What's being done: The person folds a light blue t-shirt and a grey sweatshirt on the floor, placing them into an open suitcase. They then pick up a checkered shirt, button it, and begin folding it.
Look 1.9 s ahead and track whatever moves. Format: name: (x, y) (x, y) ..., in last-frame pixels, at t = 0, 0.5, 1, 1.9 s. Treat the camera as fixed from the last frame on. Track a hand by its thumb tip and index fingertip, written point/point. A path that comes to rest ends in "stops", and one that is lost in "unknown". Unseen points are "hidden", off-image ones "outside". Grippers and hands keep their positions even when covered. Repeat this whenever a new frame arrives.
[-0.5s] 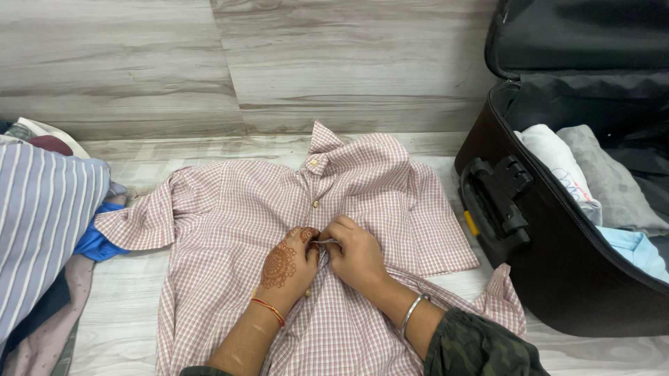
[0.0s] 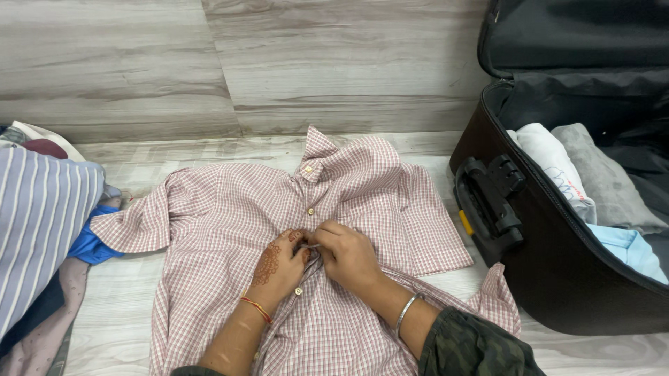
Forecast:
pink and white checkered shirt: (308, 261) (306, 263) (305, 260) (301, 229)
left hand: (306, 248)/(310, 240) (302, 249)/(310, 247) (295, 238)/(299, 232) (305, 257)/(275, 217)
right hand: (322, 245)/(312, 240) (319, 248)/(316, 248) (312, 267)/(307, 261) (356, 188)/(353, 165)

